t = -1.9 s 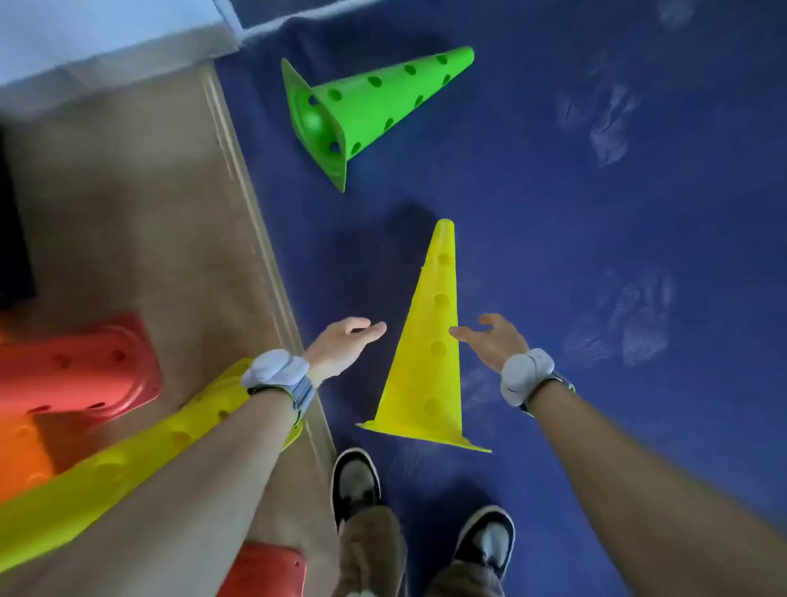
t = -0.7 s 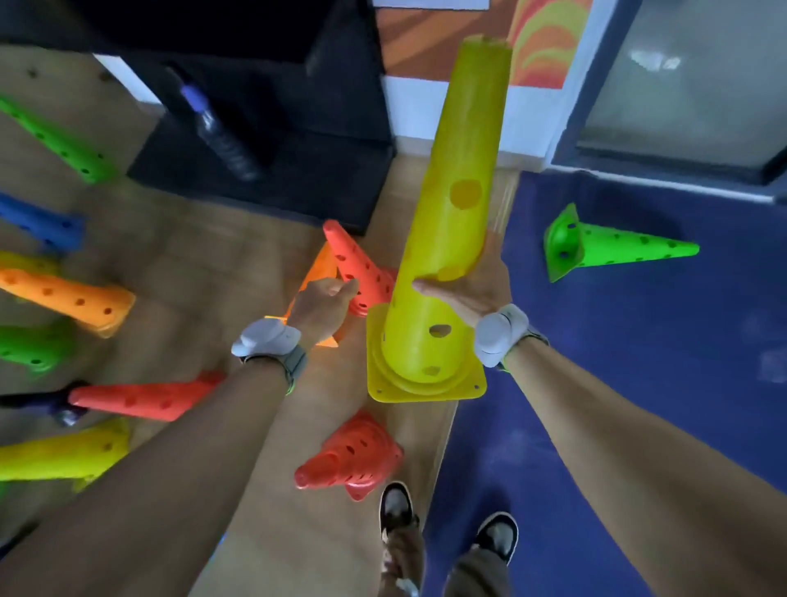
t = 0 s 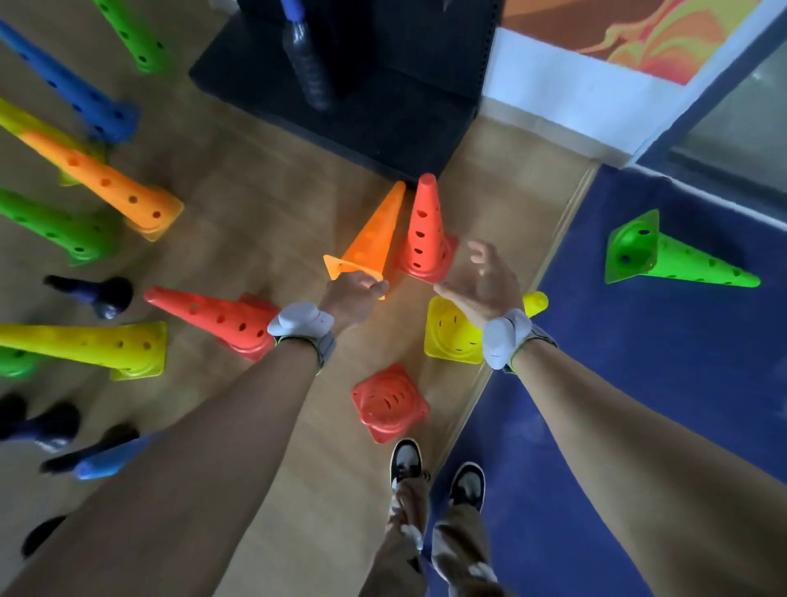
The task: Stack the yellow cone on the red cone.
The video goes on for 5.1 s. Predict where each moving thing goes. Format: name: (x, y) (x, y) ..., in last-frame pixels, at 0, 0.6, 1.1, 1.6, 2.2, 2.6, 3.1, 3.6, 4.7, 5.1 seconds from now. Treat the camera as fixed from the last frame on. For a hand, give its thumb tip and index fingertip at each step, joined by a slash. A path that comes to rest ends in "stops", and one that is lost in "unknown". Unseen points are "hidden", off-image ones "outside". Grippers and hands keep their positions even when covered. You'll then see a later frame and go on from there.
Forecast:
red cone: (390, 402) (390, 402) (380, 413) (347, 378) (422, 60) (528, 140) (484, 221) (489, 212) (459, 312) (453, 347)
red cone: (425, 234) (425, 234) (425, 234) (425, 234) (425, 234) (425, 234) (425, 234) (427, 224) (342, 216) (411, 225)
left hand: (386, 282)/(378, 287) (326, 402)/(325, 407) (313, 397)/(309, 400) (248, 346)/(247, 346) (320, 10)/(309, 37) (431, 104)/(416, 90) (432, 190)/(434, 169) (439, 166)/(442, 151) (299, 116)/(303, 95) (423, 129)/(432, 98)
right hand: (434, 288)/(467, 247) (351, 445)/(350, 402) (365, 422)/(366, 412) (316, 347)/(310, 345) outside outside (505, 164)/(509, 159) (511, 168)/(515, 158) (475, 222)/(514, 199) (572, 262)/(597, 265)

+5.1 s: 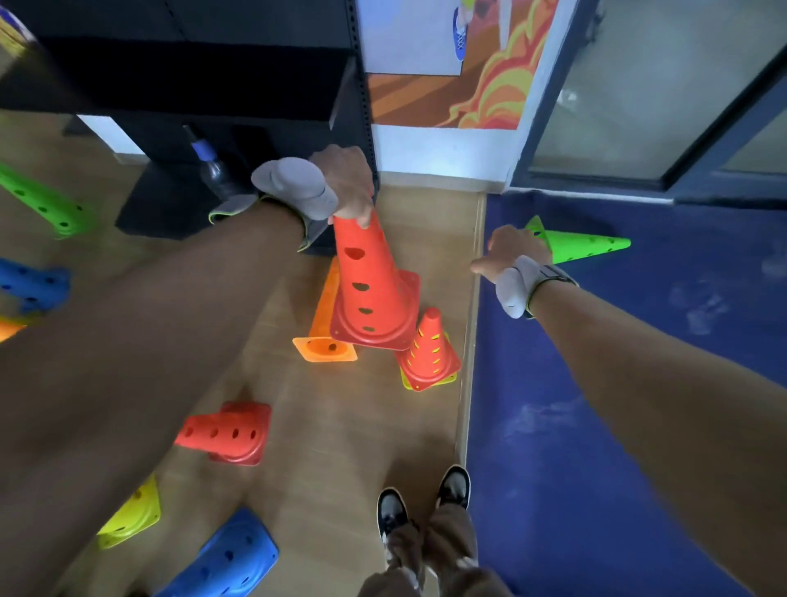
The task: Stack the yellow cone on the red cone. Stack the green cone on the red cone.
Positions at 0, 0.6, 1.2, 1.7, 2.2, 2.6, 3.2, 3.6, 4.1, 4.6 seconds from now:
red cone: (369, 281) (431, 358) stops
green cone: (571, 245) (571, 245) (571, 245) (571, 245) (571, 245) (567, 255) (558, 256) (555, 180) (490, 131) (407, 220)
left hand: (367, 223)/(365, 204) (501, 248)/(477, 207) (658, 189)/(636, 173) (638, 166)/(623, 158) (583, 211)/(573, 203) (588, 235)/(569, 234) (561, 247)/(555, 237) (554, 181)/(534, 176) (487, 160)/(462, 163) (426, 283)/(400, 287)
right hand: (481, 270)/(495, 267) (537, 262)/(557, 264) (690, 212)/(684, 199) (669, 182)/(664, 171) (608, 220)/(617, 220) (596, 233)/(612, 251) (570, 221)/(581, 241) (563, 151)/(585, 146) (523, 116)/(516, 84) (464, 231)/(437, 177)

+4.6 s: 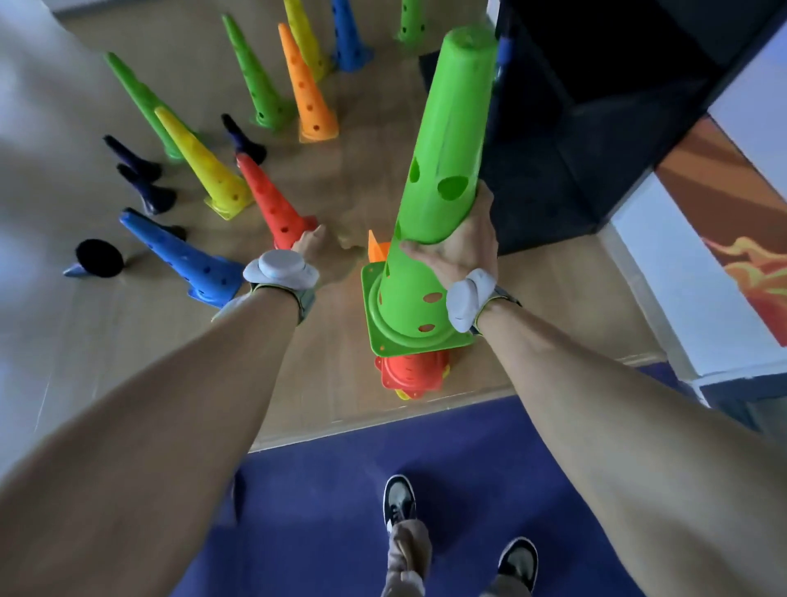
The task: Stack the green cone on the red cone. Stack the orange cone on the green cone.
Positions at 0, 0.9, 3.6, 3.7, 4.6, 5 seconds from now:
green cone: (437, 209) (406, 366) stops
orange cone: (376, 249) (376, 249) hidden (507, 195) (395, 349) (395, 349)
left hand: (352, 250)/(345, 232) (353, 158)/(351, 150) (393, 101)/(411, 104) (400, 87)/(420, 91) (365, 188)/(394, 194) (323, 141)/(352, 142)
right hand: (402, 244)/(466, 187) (397, 160)/(415, 165) unknown

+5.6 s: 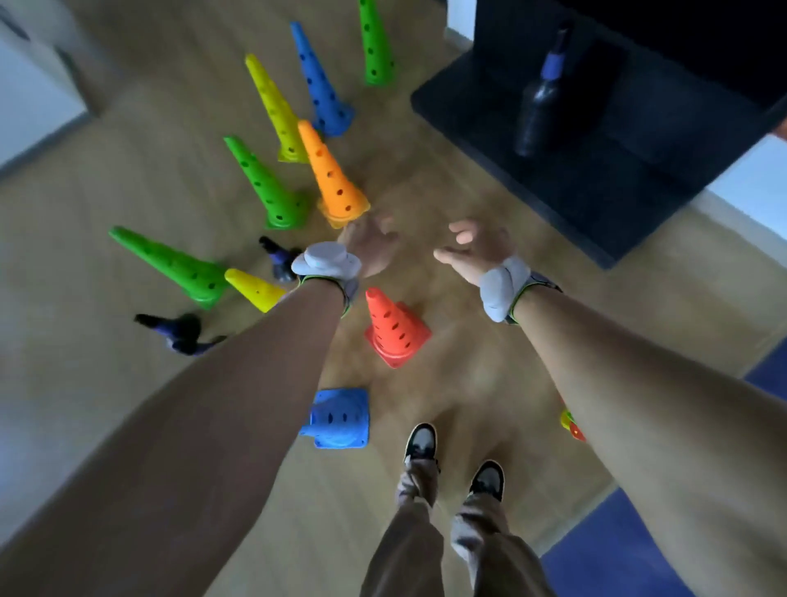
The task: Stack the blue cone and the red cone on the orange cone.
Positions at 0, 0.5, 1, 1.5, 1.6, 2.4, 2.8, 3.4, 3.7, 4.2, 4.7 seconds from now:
red cone: (392, 327) (392, 327) (392, 327) (387, 327) (385, 327) (424, 271) (603, 294) outside outside stops
blue cone: (334, 418) (334, 418) (334, 418) (336, 429) (334, 429) (348, 282) (446, 208) (728, 289) outside outside outside
left hand: (398, 236)/(393, 227) (269, 324)/(255, 310) (295, 387)/(272, 385) (299, 416)/(289, 414) (297, 419)/(289, 416) (322, 226)/(315, 217) (477, 112)/(467, 88) outside outside outside outside
right hand: (437, 248)/(450, 226) (321, 301)/(329, 275) (351, 313)/(349, 288) (371, 304)/(367, 294) (373, 302)/(366, 296) (444, 209)/(440, 209) (726, 182)/(770, 170) outside outside outside outside

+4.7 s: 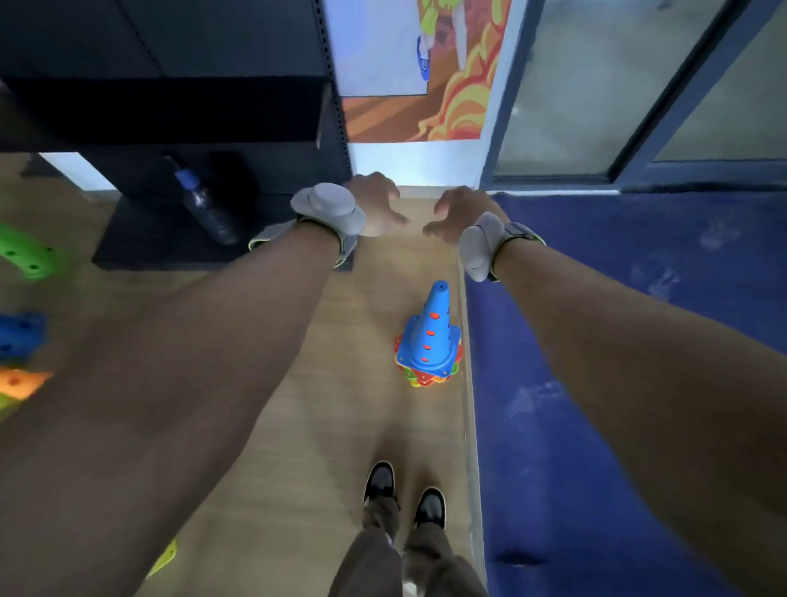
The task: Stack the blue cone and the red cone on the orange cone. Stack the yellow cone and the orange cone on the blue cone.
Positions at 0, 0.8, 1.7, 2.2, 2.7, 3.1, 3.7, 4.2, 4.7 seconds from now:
yellow cone: (164, 558) (164, 558) (164, 558) (129, 564) (124, 538) (92, 451) (106, 390) (126, 369) (145, 317)
orange cone: (22, 384) (22, 384) (22, 384) (22, 384) (22, 384) (22, 384) (22, 384) (50, 383) (88, 292)
left hand: (411, 218)/(396, 190) outside outside outside outside outside outside outside outside
right hand: (425, 230)/(435, 216) outside outside outside outside outside outside (43, 335)/(55, 328) (53, 254)/(74, 251)

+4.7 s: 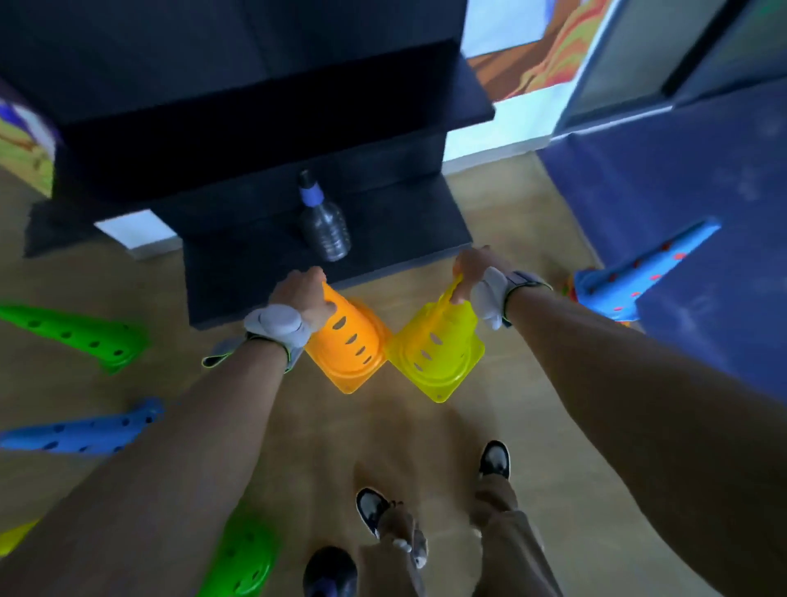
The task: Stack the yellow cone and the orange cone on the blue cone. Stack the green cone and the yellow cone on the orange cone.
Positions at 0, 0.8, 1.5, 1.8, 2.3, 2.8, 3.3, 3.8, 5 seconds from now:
yellow cone: (438, 341) outside outside outside outside hidden hidden hidden hidden
orange cone: (344, 336) (587, 161) (585, 140) (589, 160) (686, 145) (636, 284) (636, 284) hidden hidden
left hand: (331, 303)/(319, 283) (748, 25)/outside outside outside outside outside (663, 179)/(596, 153) (297, 542)/(227, 544) outside
right hand: (459, 284)/(460, 276) outside outside outside outside outside (671, 166)/(632, 149) (325, 502)/(292, 459) outside

